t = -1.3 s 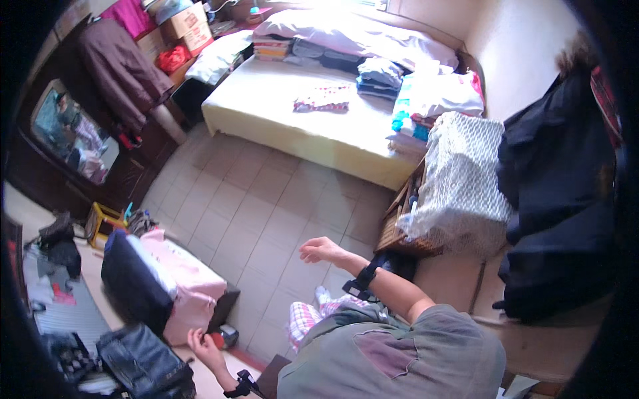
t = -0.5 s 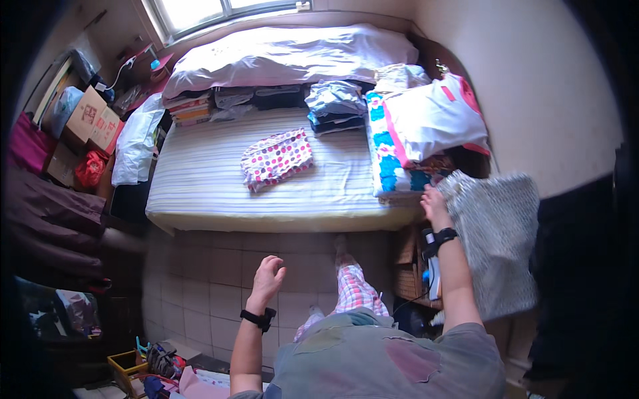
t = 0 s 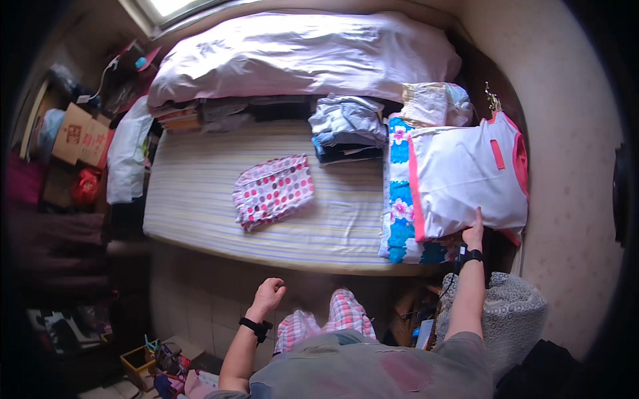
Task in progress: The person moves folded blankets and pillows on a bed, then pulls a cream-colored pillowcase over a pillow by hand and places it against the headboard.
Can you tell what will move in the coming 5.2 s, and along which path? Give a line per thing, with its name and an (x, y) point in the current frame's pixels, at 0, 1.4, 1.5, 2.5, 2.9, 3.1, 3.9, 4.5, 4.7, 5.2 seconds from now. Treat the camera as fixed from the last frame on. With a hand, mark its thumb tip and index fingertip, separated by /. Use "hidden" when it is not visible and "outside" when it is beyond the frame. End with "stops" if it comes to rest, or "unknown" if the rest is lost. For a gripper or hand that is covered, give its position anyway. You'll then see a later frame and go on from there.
white shirt with pink trim: (467, 180) (204, 190) (202, 190) (207, 227) stops
folded pink plaid blanket stack: hidden (430, 172) (430, 172) (443, 182) (445, 183) (440, 192) (230, 185) (206, 194) stops
cream ruffled pillowcase: (426, 104) (426, 104) (426, 104) (426, 104) (426, 104) (426, 104) (426, 104) (426, 104) (426, 104) (406, 119)
left hand: (284, 292)/(282, 286) (192, 222)/(190, 221) (197, 222)/(197, 220) (403, 201)/(402, 204) (422, 169)/(425, 177) (424, 173)/(423, 171) (188, 206)/(194, 205) (250, 210)/(252, 209) (295, 214)/(298, 212) (344, 190)/(347, 193)
right hand: (470, 215)/(473, 211) (280, 206)/(278, 208) (294, 208)/(290, 210) (428, 223)/(425, 222) (437, 230)/(438, 229) (441, 248)/(441, 246) (263, 204)/(262, 200) (400, 182)/(400, 183) (435, 149)/(442, 150) (395, 142)/(394, 143)

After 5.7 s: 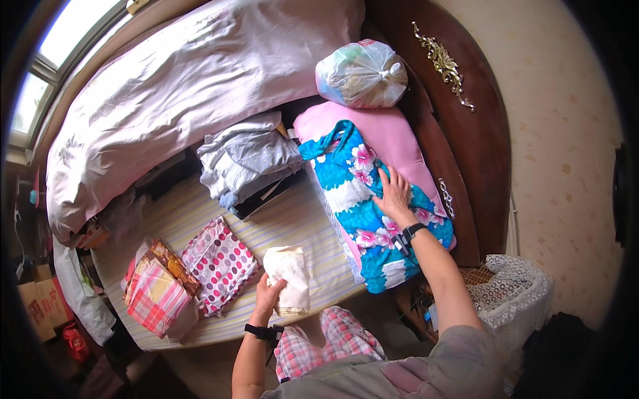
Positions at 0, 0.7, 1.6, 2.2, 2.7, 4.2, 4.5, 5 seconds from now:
cream ruffled pillowcase: (288, 279) (288, 316) (205, 320) (187, 334) (220, 335) (141, 313) (152, 278) (194, 267)
blue floral garment: (367, 204) (344, 215) (145, 259) stops
left hand: (284, 280)/(280, 273) (283, 313)/(283, 306) (208, 329)/(208, 319) (227, 348)/(225, 347) (179, 332)/(171, 322) (68, 344)/(65, 333) (58, 279)/(59, 271) (117, 292)/(121, 293)
right hand: (376, 195)/(382, 169) (325, 273)/(328, 269) (220, 316)/(222, 298) (223, 338)/(218, 332) (280, 305)/(271, 298) (244, 298)/(245, 280) (280, 282)/(278, 275) (339, 266)/(336, 264)

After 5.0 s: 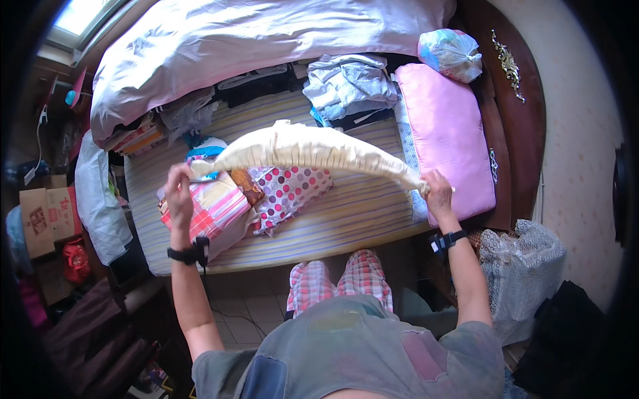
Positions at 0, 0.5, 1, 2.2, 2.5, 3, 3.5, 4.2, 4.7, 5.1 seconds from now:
cream ruffled pillowcase: (305, 150) (318, 185) (280, 157) stops
pink pillow: (447, 140) (447, 140) (447, 140) (459, 119) (449, 118) (478, 115) (440, 140) (460, 125) (372, 176) (372, 176)
pale blue patterned flat pillow: (408, 145) (408, 145) (408, 145) (440, 129) (434, 132) (464, 128) (411, 159) (445, 139) (369, 183) (369, 183)
thin cream pillow: hidden hidden hidden (433, 172) (421, 170) (428, 165) (350, 194) (312, 195) (275, 218) hidden
thin cream pillow: hidden hidden hidden hidden hidden (458, 169) (410, 192) (437, 165) (365, 239) (310, 202)
left hand: (185, 172)/(189, 174) (234, 237)/(234, 239) (337, 192)/(337, 192) (432, 189)/(420, 183) (435, 180)/(429, 178) (424, 208)/(427, 204) (334, 251)/(333, 245) (291, 218)/(277, 199) (313, 216)/(329, 212) (270, 253)/(264, 255)
right hand: (424, 181)/(423, 178) (389, 223)/(385, 223) (415, 199)/(405, 207) (498, 171)/(494, 174) (484, 175)/(477, 169) (514, 161)/(508, 165) (412, 187)/(416, 184) (449, 182)/(440, 169) (462, 252)/(452, 248) (368, 148)/(365, 133)

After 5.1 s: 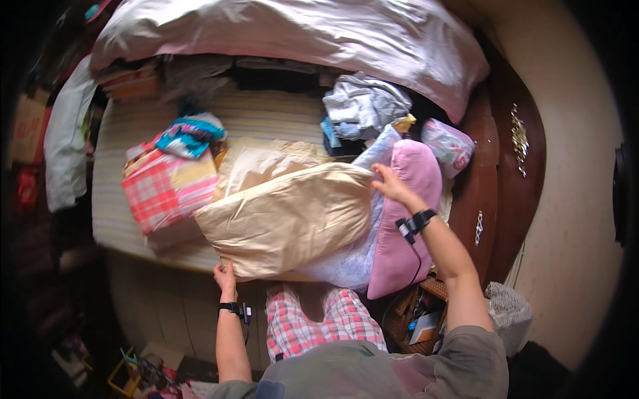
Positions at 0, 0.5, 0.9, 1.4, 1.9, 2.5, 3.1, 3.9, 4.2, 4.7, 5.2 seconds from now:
pink pillow: (407, 214) (405, 211) (429, 207) (505, 219) (178, 69) (195, 121) stops
pale blue patterned flat pillow: (359, 234) (359, 234) (378, 192) (478, 164) (185, 205) (193, 180) stops
thin cream pillow: hidden hidden hidden hidden hidden (298, 236) (291, 229) (341, 239) (338, 240) (340, 247) (306, 251)
thin cream pillow: (290, 219) (278, 218) (278, 218) (278, 218) (278, 218) (291, 221) (285, 218) (342, 232) (337, 234) (331, 240) (309, 243)
left hand: (230, 261)/(221, 261) (357, 179)/(352, 157) (387, 184)/(379, 184) (487, 190)/(488, 186) (103, 192)/(113, 169) (237, 245)/(223, 237) (230, 244)/(222, 242) (291, 223)/(277, 204) (284, 242)/(271, 227) (291, 258)/(285, 243) (272, 232)/(273, 211)
right hand: (372, 182)/(372, 165) (421, 232)/(432, 231) (420, 223)/(419, 220) (503, 257)/(507, 244) outside (355, 203)/(371, 192) (342, 197)/(355, 187) (398, 252)/(411, 239) (331, 234)/(335, 207) (318, 229)/(321, 208) (371, 277)/(384, 273)

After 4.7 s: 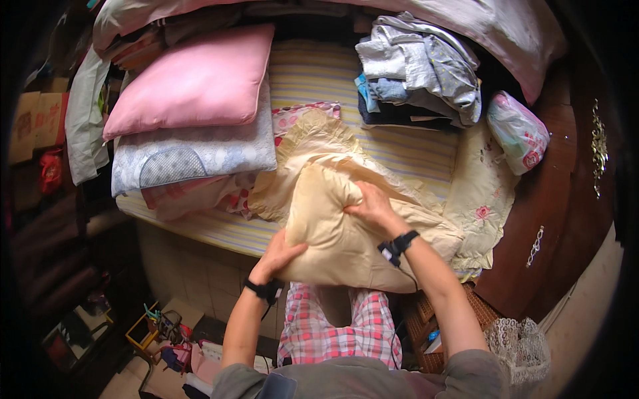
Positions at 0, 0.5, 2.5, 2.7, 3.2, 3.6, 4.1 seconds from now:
cream ruffled pillowcase: (319, 148) (319, 148) (319, 148) (319, 148) (350, 193) (363, 209) (437, 224)
thin cream pillow: (364, 241) (324, 239) (367, 243) (353, 251) (346, 254) (370, 300) (430, 325)
thin cream pillow: (354, 231) (329, 230) (369, 225) (350, 237) (344, 237) (367, 287) (382, 307)
left hand: (300, 250)/(297, 229) (284, 213)/(285, 189) (351, 251)/(359, 228) (350, 268)/(358, 258) (329, 180)/(344, 180) (348, 193)/(346, 189) (458, 184)/(440, 178)
right hand: (341, 214)/(348, 187) (401, 274)/(417, 272) (356, 253)/(371, 264) (360, 244)/(367, 247) (364, 256)/(378, 255) (364, 311)/(372, 303) (380, 345)/(390, 328)

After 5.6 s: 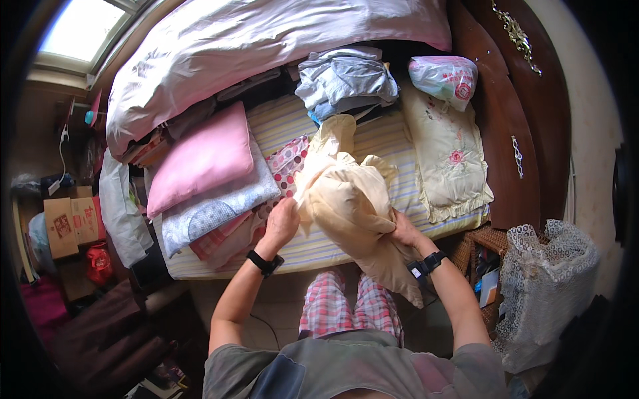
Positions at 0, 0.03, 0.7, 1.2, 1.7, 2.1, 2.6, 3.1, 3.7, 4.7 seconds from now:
cream ruffled pillowcase: (329, 150) (327, 150) (300, 161) (300, 152) (295, 161) (288, 162) (298, 173) (320, 168) (301, 162) (280, 177)
thin cream pillow: (367, 224) (366, 224) (353, 227) (344, 223) (341, 233) (340, 234) (363, 241) (364, 232) (358, 213) (363, 212)
thin cream pillow: (351, 214) (350, 214) (334, 213) (329, 212) (327, 223) (326, 224) (354, 239) (352, 227) (348, 208) (358, 201)
left hand: (296, 209)/(295, 207) (297, 212)/(296, 210) (299, 227)/(296, 225) (298, 207)/(295, 206) (290, 206)/(290, 205) (297, 199)/(296, 198) (325, 226)/(324, 225) (303, 200)/(300, 195) (314, 201)/(315, 196) (334, 219)/(331, 220)
right hand: (377, 239)/(375, 209) (377, 238)/(375, 208) (358, 221)/(356, 205) (332, 197)/(337, 180) (333, 215)/(333, 197) (326, 216)/(326, 194) (346, 204)/(348, 192) (371, 186)/(372, 176) (315, 209)/(327, 186) (321, 205)/(319, 194)

